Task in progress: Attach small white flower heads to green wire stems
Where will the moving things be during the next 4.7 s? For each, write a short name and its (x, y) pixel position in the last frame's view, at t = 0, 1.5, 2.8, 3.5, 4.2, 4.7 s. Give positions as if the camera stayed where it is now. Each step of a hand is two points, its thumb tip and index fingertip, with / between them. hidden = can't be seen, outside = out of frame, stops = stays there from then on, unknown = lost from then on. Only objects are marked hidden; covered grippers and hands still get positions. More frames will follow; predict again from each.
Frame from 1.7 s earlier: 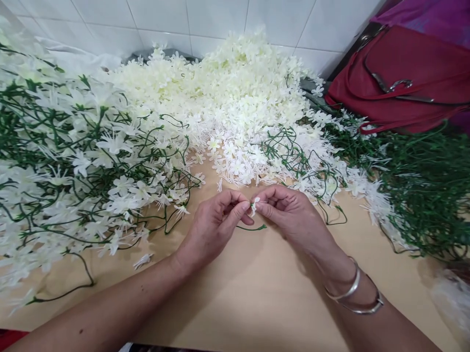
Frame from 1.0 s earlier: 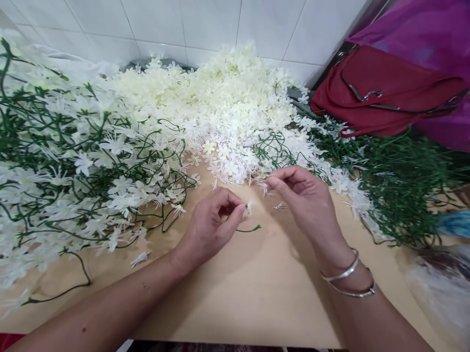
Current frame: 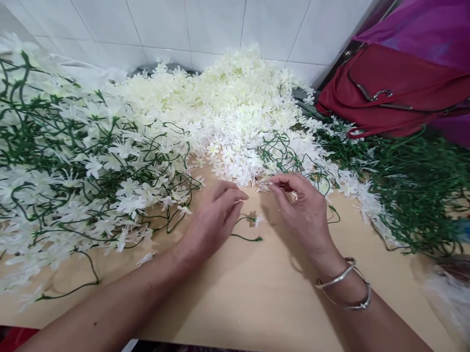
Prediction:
small white flower head: hidden (234, 187) (245, 198) (251, 196) (258, 194) (252, 193)
left hand: (238, 201)/(247, 199) (236, 178)/(233, 185) (248, 195)/(256, 181) (252, 198)/(265, 169) (259, 199)/(254, 195) (251, 190)/(248, 196)
right hand: (276, 185)/(269, 185) (263, 188)/(263, 187) (247, 206)/(246, 210) (246, 201)/(249, 206) (262, 196)/(265, 200) (257, 196)/(257, 201)

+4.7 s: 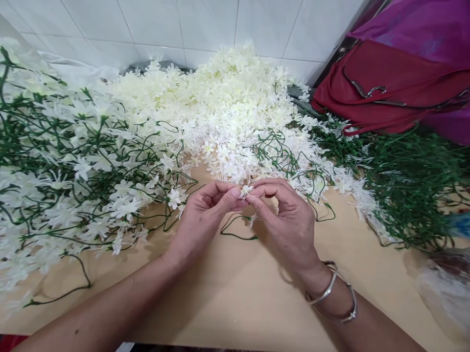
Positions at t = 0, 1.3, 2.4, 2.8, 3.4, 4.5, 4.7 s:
green wire stem: (234, 232) (234, 232) (234, 232) (254, 238) (234, 201) (241, 207) (238, 210)
small white flower head: (252, 219) (252, 219) (252, 219) (252, 219) (250, 198) hidden hidden
small white flower head: (245, 192) (252, 192) (280, 177) (274, 178) (264, 187) (248, 207) (244, 208)
left hand: (244, 189)/(241, 195) (248, 198)/(252, 198) (247, 224)/(249, 206) (251, 234)/(245, 236) (238, 193)/(243, 191) (249, 201)/(242, 212) (248, 200)/(240, 212)
right hand: (251, 194)/(251, 200) (254, 192)/(259, 190) (279, 173)/(277, 177) (273, 175)/(274, 178) (264, 183)/(262, 188) (246, 202)/(252, 206) (242, 204)/(249, 207)

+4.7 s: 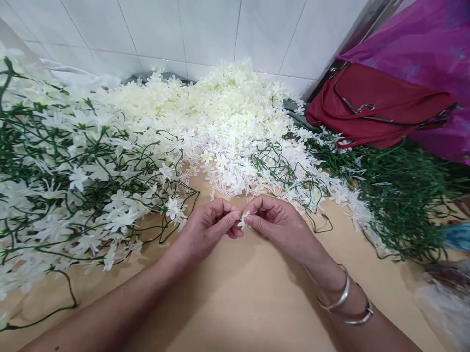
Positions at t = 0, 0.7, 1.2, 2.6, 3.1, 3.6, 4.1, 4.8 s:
green wire stem: (239, 224) (240, 216) (241, 218) (243, 216) (243, 219) (177, 157) hidden hidden
left hand: (248, 213)/(239, 224) (244, 210)/(239, 220) (248, 212)/(240, 226) (243, 212)/(242, 221) (242, 216)/(241, 224) (191, 175)/(189, 152) unknown
right hand: (242, 216)/(248, 219) (246, 210)/(248, 216) (244, 214)/(247, 218) (248, 212)/(249, 206) (245, 214)/(252, 215) (260, 197)/(256, 198) (213, 236)/(203, 209) (264, 201)/(255, 204)

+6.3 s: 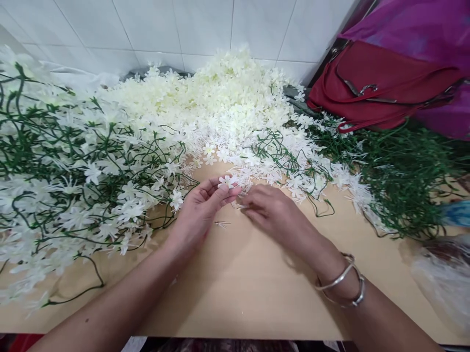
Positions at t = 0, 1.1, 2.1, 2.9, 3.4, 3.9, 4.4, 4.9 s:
small white flower head: (228, 182) (257, 166) (264, 177) (261, 179) (291, 165) (313, 163) (307, 139) (273, 137)
white plastic stamen: (239, 204) (261, 167) hidden hidden hidden hidden hidden hidden
left hand: (234, 182)/(230, 179) (268, 164)/(261, 168) (235, 219)/(250, 206) (205, 214)/(216, 197) (259, 224)/(259, 196) (262, 152)/(259, 150) (246, 159)/(249, 161) (253, 137)/(244, 143)
right hand: (247, 205)/(243, 208) (267, 169)/(267, 171) (268, 177)/(271, 180) (263, 179)/(265, 180) (288, 165)/(297, 167) (309, 163)/(316, 166) (305, 140)/(313, 143) (275, 137)/(275, 139)

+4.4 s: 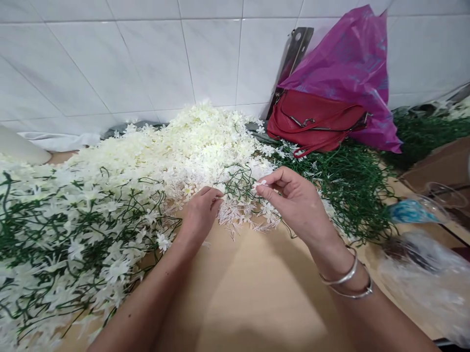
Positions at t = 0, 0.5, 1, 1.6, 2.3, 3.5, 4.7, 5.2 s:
small white flower head: (259, 185) (232, 188) (228, 197) (224, 201) (261, 190) (247, 204) (246, 205) (242, 208)
green wire stem: hidden hidden hidden hidden (220, 191) (228, 205) (237, 207) (236, 211)
left hand: (221, 198)/(224, 199) (216, 191)/(213, 191) (227, 197)/(227, 192) (208, 193)/(211, 193) (214, 195)/(215, 198) (225, 205)/(220, 208) (236, 208)/(238, 208) (237, 209)/(237, 212)
right hand: (257, 187)/(264, 188) (233, 189)/(234, 190) (231, 195)/(233, 197) (229, 195)/(230, 200) (260, 191)/(265, 192) (248, 202)/(252, 203) (244, 204)/(248, 206) (239, 207)/(243, 210)

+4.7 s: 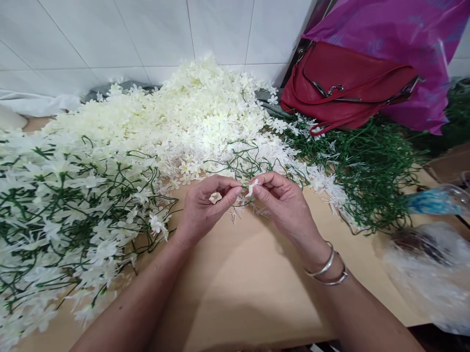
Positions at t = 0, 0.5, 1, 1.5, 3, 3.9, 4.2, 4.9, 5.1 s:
small white flower head: (251, 188) (246, 190) (243, 191) (248, 190) (232, 239) stops
green wire stem: (241, 190) (240, 193) (238, 197) (242, 199) (219, 229) stops
small white flower head: hidden hidden hidden hidden hidden (214, 174) (229, 181) (241, 187) (242, 189)
white plastic stamen: hidden hidden hidden hidden (243, 201) (214, 213) (235, 191) hidden hidden
left hand: (240, 190)/(241, 190) (240, 191)/(240, 194) (240, 192)/(240, 196) (240, 191)/(242, 193) (233, 204)/(233, 206) (221, 176)/(217, 173) (228, 180)/(227, 180) (241, 190)/(242, 188) (243, 192)/(243, 191)
right hand: (250, 186)/(253, 189) (243, 189)/(247, 192) (239, 190)/(245, 193) (246, 188)/(249, 189) (248, 198)/(248, 204) (219, 214)/(213, 218) (239, 192)/(240, 194) (243, 190)/(245, 196) (246, 191)/(246, 200)

